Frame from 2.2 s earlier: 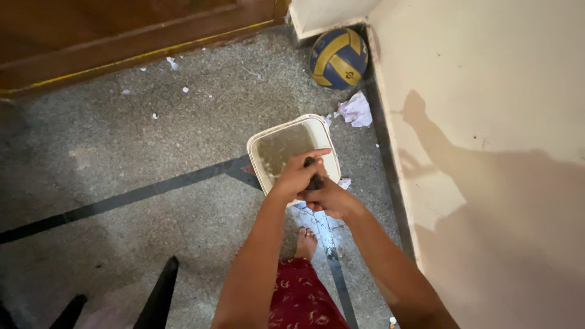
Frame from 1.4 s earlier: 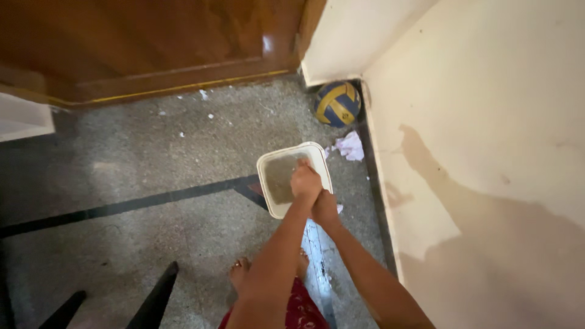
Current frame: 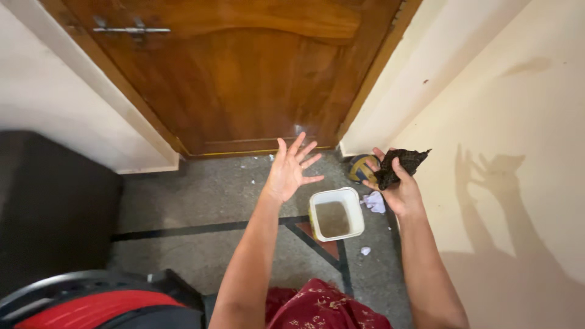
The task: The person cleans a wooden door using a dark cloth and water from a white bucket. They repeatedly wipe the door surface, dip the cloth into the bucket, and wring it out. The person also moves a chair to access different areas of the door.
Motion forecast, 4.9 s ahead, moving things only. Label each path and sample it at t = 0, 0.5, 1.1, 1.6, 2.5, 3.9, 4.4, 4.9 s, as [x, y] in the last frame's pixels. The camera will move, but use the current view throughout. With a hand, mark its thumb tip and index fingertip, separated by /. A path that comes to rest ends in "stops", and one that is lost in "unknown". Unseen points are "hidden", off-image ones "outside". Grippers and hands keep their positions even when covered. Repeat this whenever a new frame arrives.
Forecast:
dark cleaning cloth: [399, 165] [292, 155] [214, 165] [206, 144] outside outside outside outside
left hand: [276, 140]/[303, 133] [178, 237]/[171, 220] [73, 317]/[58, 292] [128, 198]/[104, 172] [48, 33]/[23, 2] outside outside outside
right hand: [394, 160]/[388, 151] [293, 148]/[286, 136] [208, 157]/[208, 145] [205, 130]/[212, 127] outside outside outside outside

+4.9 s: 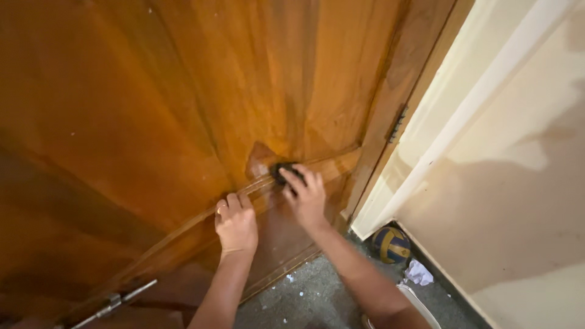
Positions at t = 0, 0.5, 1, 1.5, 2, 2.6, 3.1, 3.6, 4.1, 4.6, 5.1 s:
dark cleaning cloth: [286, 174] [352, 154] [358, 155] [254, 198] [234, 265] outside outside outside outside outside outside
left hand: [241, 205]/[239, 199] [243, 203]/[241, 198] [243, 201]/[241, 196] [248, 207]/[244, 207] [202, 311]/[193, 293] outside outside outside outside outside outside
right hand: [297, 184]/[293, 168] [353, 147]/[362, 139] [362, 148]/[367, 145] [262, 202]/[265, 192] [233, 257]/[235, 246] outside outside outside outside outside outside

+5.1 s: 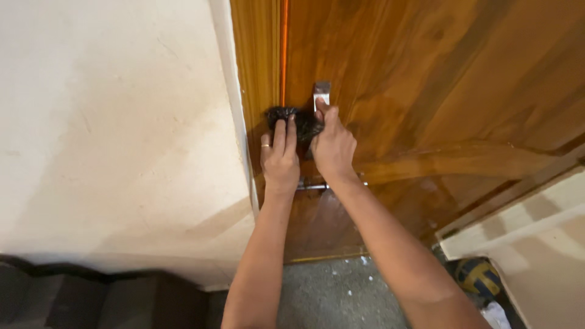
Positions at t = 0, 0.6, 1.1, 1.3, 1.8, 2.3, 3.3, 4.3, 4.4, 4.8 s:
dark cleaning cloth: [292, 124] [291, 115] [281, 184] [283, 193] [270, 201] [270, 212] [320, 145] [443, 70] [404, 85] [393, 118]
left hand: [286, 140]/[292, 117] [287, 134]/[291, 110] [279, 193]/[282, 175] [275, 206]/[275, 189] [280, 216]/[268, 201] [276, 221]/[264, 209] [312, 156]/[332, 139] [344, 140]/[337, 118] [351, 130]/[341, 105] [372, 118]/[364, 82]
right hand: [320, 117]/[322, 105] [321, 116]/[326, 107] [314, 113]/[324, 111] [317, 109]/[327, 109] [339, 118]/[346, 96] [375, 155]/[381, 150] [346, 190]/[345, 183] [413, 94]/[450, 64] [378, 112]/[388, 84] [368, 143]/[374, 118]

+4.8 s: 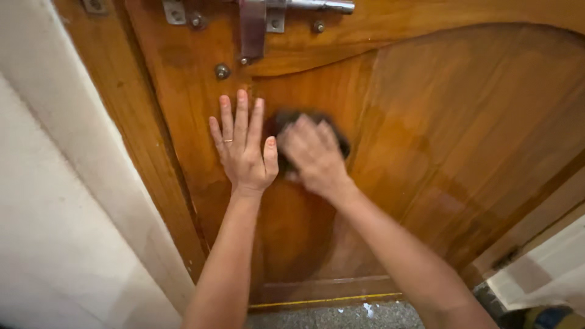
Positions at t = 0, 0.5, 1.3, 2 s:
dark cleaning cloth: [311, 142] [323, 81] [378, 65] [326, 120]
right hand: [291, 168]/[287, 140] [297, 101]/[304, 59] [363, 67]/[360, 22] [294, 123]/[293, 92]

